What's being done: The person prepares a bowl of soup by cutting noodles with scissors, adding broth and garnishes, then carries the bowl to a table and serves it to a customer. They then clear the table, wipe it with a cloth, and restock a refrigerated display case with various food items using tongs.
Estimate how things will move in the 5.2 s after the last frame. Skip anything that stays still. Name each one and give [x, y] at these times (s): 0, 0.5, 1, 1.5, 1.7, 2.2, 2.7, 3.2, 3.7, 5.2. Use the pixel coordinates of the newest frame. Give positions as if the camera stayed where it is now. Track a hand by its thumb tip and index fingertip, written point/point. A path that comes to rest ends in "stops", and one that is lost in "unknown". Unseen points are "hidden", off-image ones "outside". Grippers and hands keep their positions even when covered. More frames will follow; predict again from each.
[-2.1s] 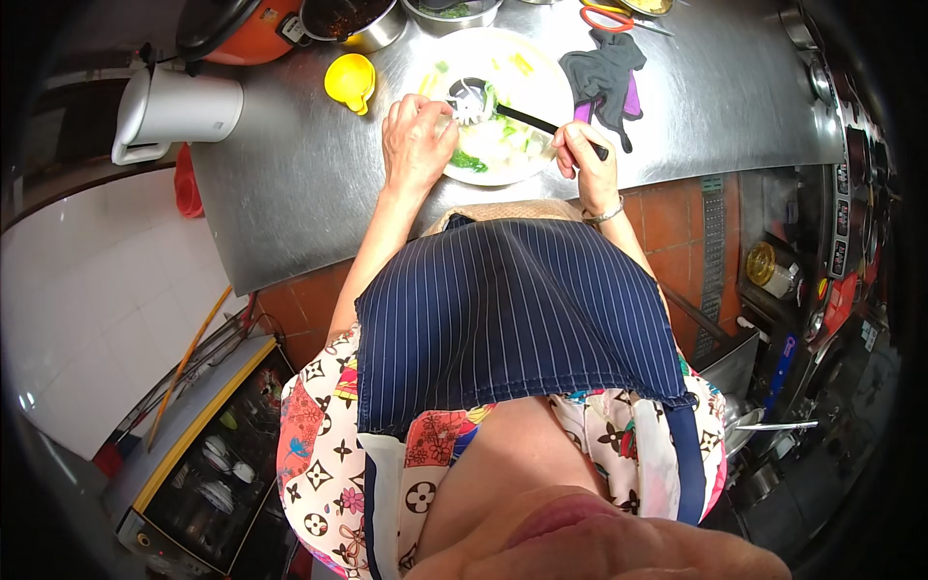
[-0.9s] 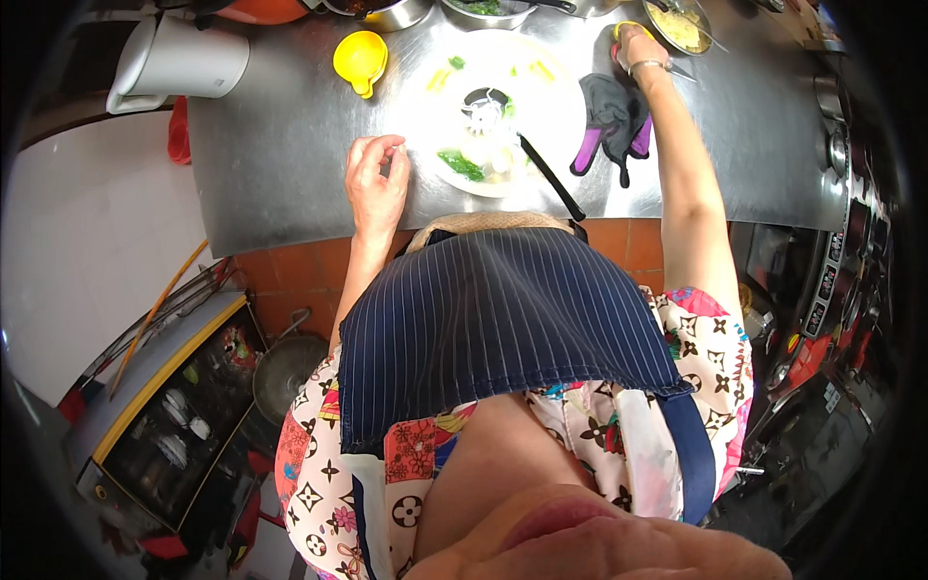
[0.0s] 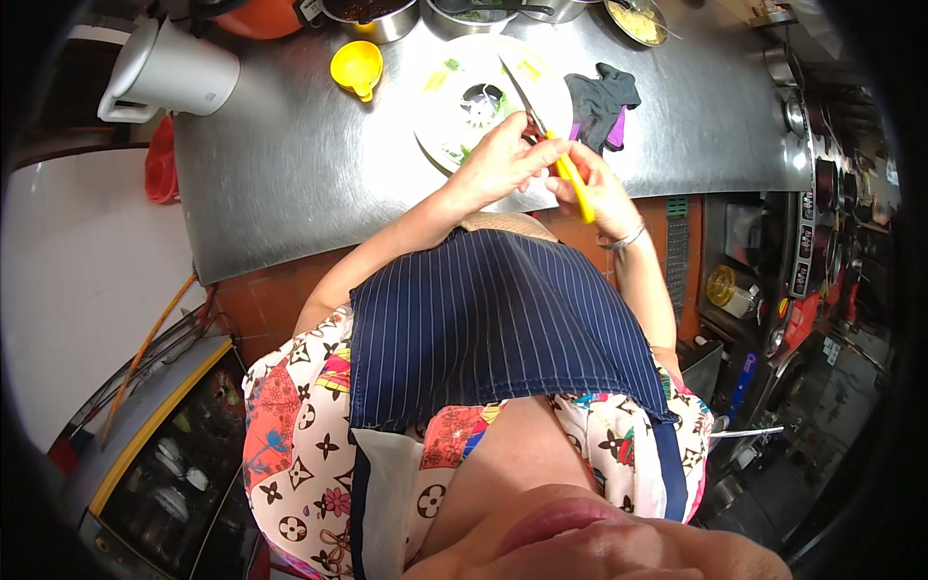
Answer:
red and yellow scissors: [550, 138] [544, 116] [542, 100] [558, 104] [560, 103] [615, 132] [685, 190] [763, 201] [711, 223] [814, 343]
yellow plastic scoop: [357, 67] [350, 54] [358, 40] [362, 29] [367, 25] [402, 29] [490, 69] [565, 114] [661, 140] [820, 311]
small white piece of squid: [481, 110] [481, 110] [481, 110] [481, 110] [481, 110] [515, 87] [572, 66] [537, 62] [498, 61] [711, 228]
left hand: [558, 141]/[549, 130] [370, 79]/[348, 65] [361, 64]/[354, 57] [355, 44]/[352, 50] [357, 39]/[364, 40] [382, 45]/[388, 42] [455, 86]/[454, 67] [519, 118]/[521, 94] [606, 141]/[602, 109] [816, 296]/[814, 298]
right hand: [546, 185]/[548, 161] [544, 142]/[573, 116] [551, 129]/[566, 86] [556, 126]/[586, 112] [565, 123]/[587, 113] [612, 150]/[621, 142] [674, 201]/[683, 186] [737, 200]/[750, 166] [688, 225]/[704, 206] [804, 343]/[804, 344]

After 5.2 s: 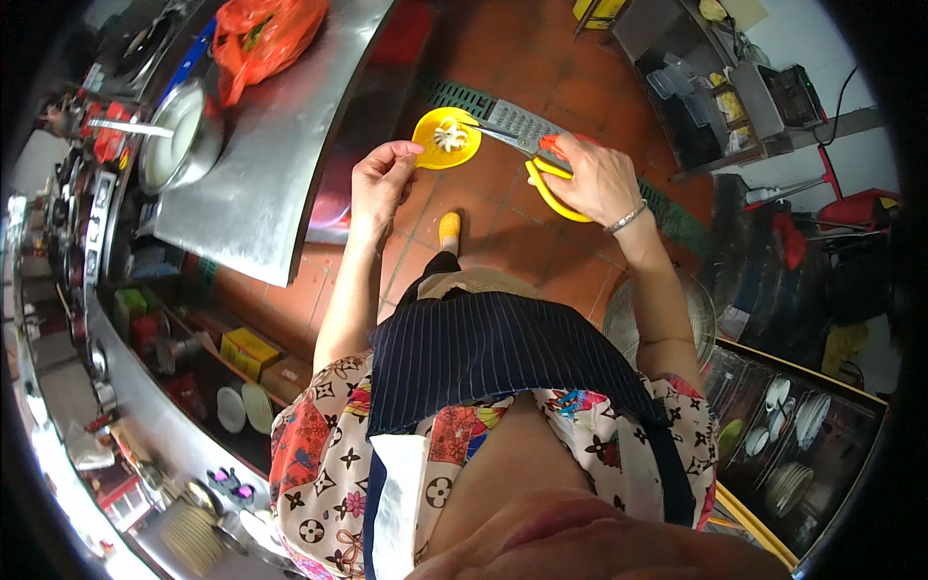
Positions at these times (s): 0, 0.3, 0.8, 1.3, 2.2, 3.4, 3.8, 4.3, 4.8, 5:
red and yellow scissors: [538, 152] [529, 140] [520, 139] [441, 127] [431, 136] [425, 176] [431, 173] [437, 172] [427, 172] [428, 172]
yellow plastic scoop: [445, 138] [449, 127] [454, 127] [365, 134] [375, 134] [386, 159] stops
small white piece of squid: [451, 136] [454, 130] [454, 127] [383, 127] [384, 132] [390, 162] stops
left hand: [410, 151]/[419, 150] [421, 148]/[431, 144] [425, 151]/[434, 144] [359, 157]/[365, 151] [367, 156]/[360, 142] [381, 169]/[382, 156] [380, 170]/[375, 157] [383, 160]/[387, 149] [384, 149]/[383, 147] [353, 93]/[348, 88]
right hand: [540, 170]/[563, 147] [538, 158]/[553, 130] [531, 155]/[548, 129] [453, 144]/[467, 122] [436, 148]/[456, 140] [441, 178]/[447, 180] [443, 182]/[456, 178] [449, 182]/[460, 175] [443, 174]/[444, 177] [447, 173]/[448, 177]

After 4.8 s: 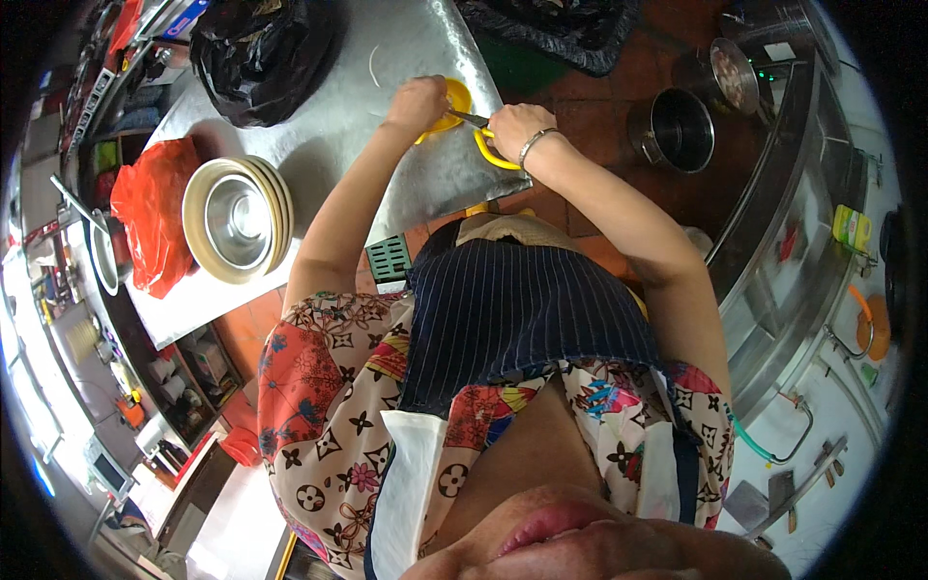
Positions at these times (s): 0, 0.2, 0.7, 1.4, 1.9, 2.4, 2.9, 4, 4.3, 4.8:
black soup ladle: hidden hidden hidden hidden hidden hidden hidden [184, 253] [184, 253] [222, 288]
red and yellow scissors: [486, 126] [491, 125] [498, 129] [493, 294] [456, 474] [430, 433] [352, 409] [229, 332] [217, 325] [218, 351]
yellow plastic scoop: [451, 106] [451, 106] [451, 106] [423, 283] [406, 468] [359, 453] [330, 435] [184, 374] [177, 361] [177, 350]
small white piece of squid: [445, 104] [443, 103] [443, 103] [436, 236] [409, 429] [365, 417] [341, 406] [197, 346] [187, 331] [207, 318]
left hand: [442, 94]/[441, 91] [418, 29]/[413, 23] [396, 74]/[390, 81] [414, 259]/[420, 274] [404, 438]/[411, 444] [365, 428]/[375, 432] [344, 419]/[354, 422] [202, 359]/[212, 362] [197, 345]/[206, 347] [203, 335]/[207, 338]
right hand: [504, 131]/[503, 134] [509, 132]/[508, 135] [506, 142]/[523, 142] [497, 270]/[526, 253] [467, 443]/[486, 437] [440, 399]/[462, 389] [373, 375]/[385, 361] [264, 300]/[266, 281] [251, 286]/[245, 276] [227, 292]/[225, 278]

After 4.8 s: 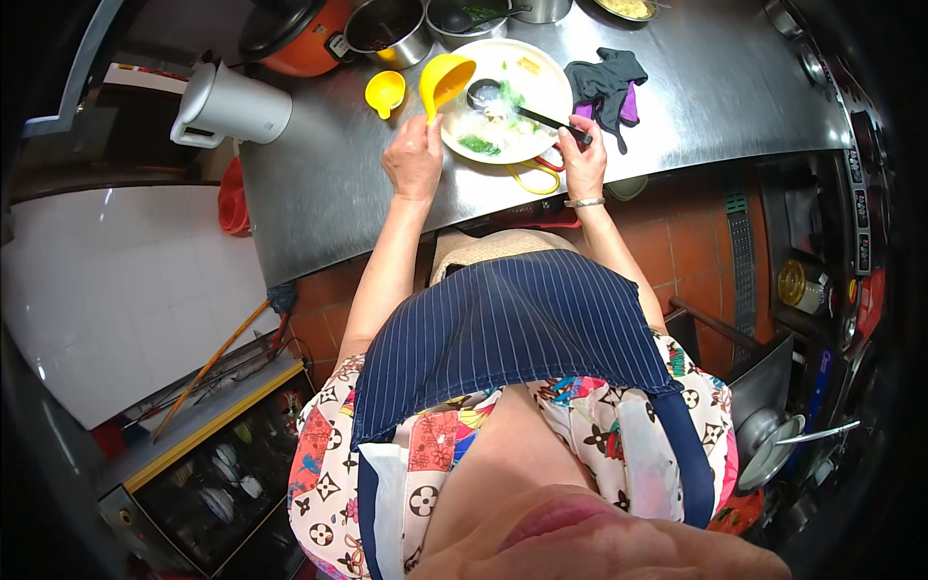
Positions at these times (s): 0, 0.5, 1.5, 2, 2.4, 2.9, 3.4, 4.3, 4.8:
large cream bowl of noodle soup: [503, 100] [503, 100] [503, 100] [522, 91] [570, 65] [577, 76] [580, 68] [566, 80] [559, 87]
black soup ladle: [528, 113] [555, 53] [580, 83] [650, 62] stops
yellow plastic scoop: [445, 81] [368, 115] [304, 177] stops
black sauce ladle: hidden hidden hidden outside outside outside outside outside [609, 42]
left hand: [438, 117]/[427, 126] [357, 137]/[370, 149] [343, 155]/[369, 168] [465, 147]/[464, 130] [493, 143]/[490, 124] [505, 135]/[504, 116] [511, 114]/[507, 93] [498, 109]/[496, 92] [498, 106]/[494, 92]
right hand: [557, 130]/[569, 117] [569, 85]/[564, 73] [597, 136]/[588, 123] [619, 140]/[610, 114] outside outside outside outside [658, 23]/[646, 17]

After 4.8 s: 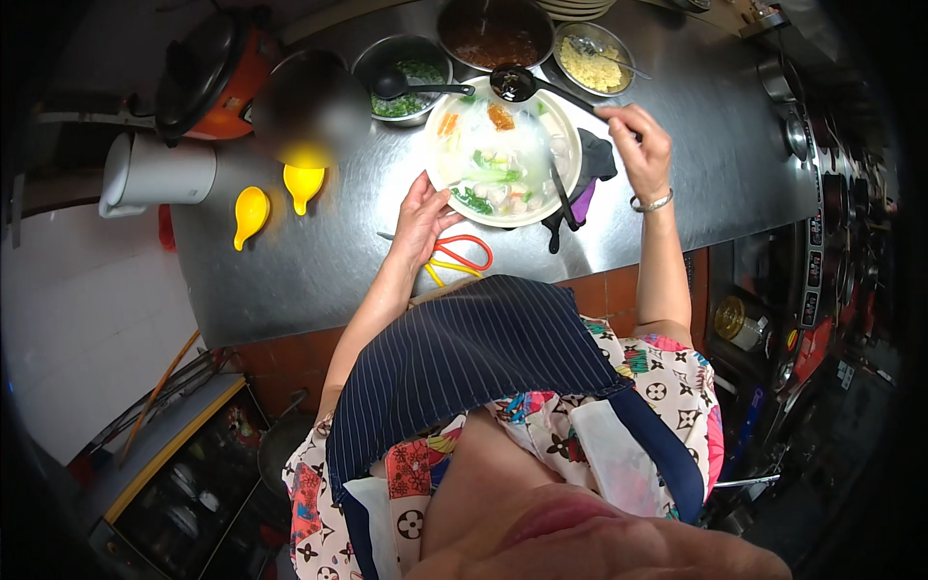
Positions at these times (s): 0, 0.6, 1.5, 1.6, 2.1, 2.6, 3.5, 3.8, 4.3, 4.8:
large cream bowl of noodle soup: [503, 152] [480, 163] [476, 162] [476, 162] [476, 162] [476, 162] [476, 162] [476, 162] [497, 145] [443, 163]
black sauce ladle: [552, 90] [502, 43] [523, 50] stops
black garnish spoon: [423, 87] [423, 87] [398, 104] [390, 107] [390, 61] [344, 86] [469, 98] [426, 75] [400, 96] [400, 96]
steel bowl of chopped green herbs: [402, 80] [402, 80] [378, 80] [378, 81] [368, 84] [359, 83] [391, 76] stops
left hand: [447, 189]/[442, 166] [401, 206]/[396, 182] [301, 137]/[297, 143] [301, 136]/[297, 142] [292, 143]/[286, 149] [289, 141]/[283, 149] [328, 177]/[335, 177] [371, 190]/[379, 191] [430, 157]/[450, 153] [354, 190]/[389, 179]
right hand: [614, 119]/[603, 111] [484, 47]/[504, 28] [344, 121]/[352, 119] [335, 120]/[346, 118] [343, 33]/[357, 41] [282, 89]/[285, 84] [517, 164]/[495, 143] [462, 90]/[459, 81] [579, 138]/[574, 139] [520, 164]/[507, 158]

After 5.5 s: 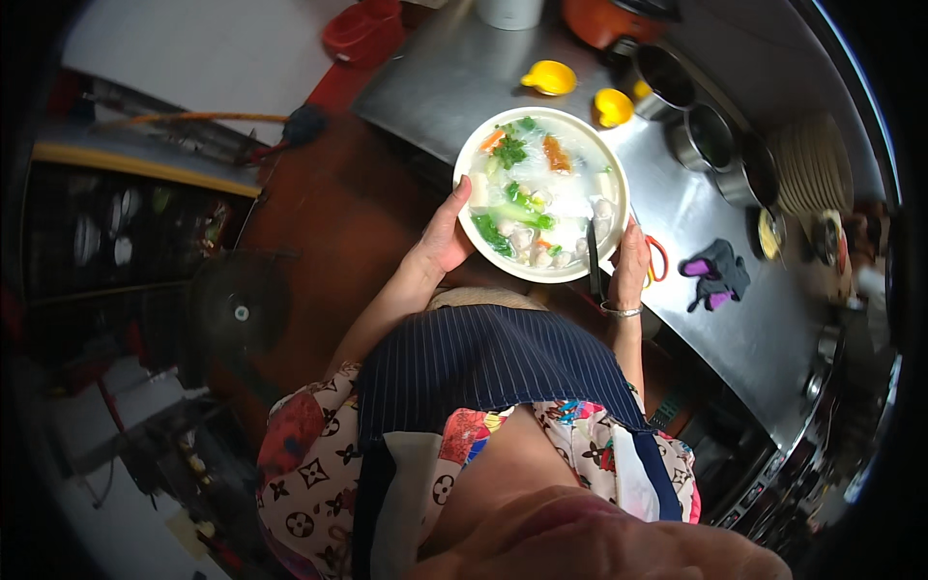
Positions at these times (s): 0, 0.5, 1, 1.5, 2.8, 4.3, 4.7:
large cream bowl of noodle soup: [542, 194] [423, 163] [379, 146] [381, 149] [475, 85] outside outside
left hand: [461, 176]/[491, 175] [340, 178]/[369, 161] [294, 165]/[327, 146] [308, 162]/[330, 151] [405, 51]/[432, 53] outside outside
right hand: [630, 224]/[617, 208] [502, 150]/[489, 149] [441, 114]/[431, 108] [439, 129]/[429, 126] [599, 69]/[572, 68] outside outside

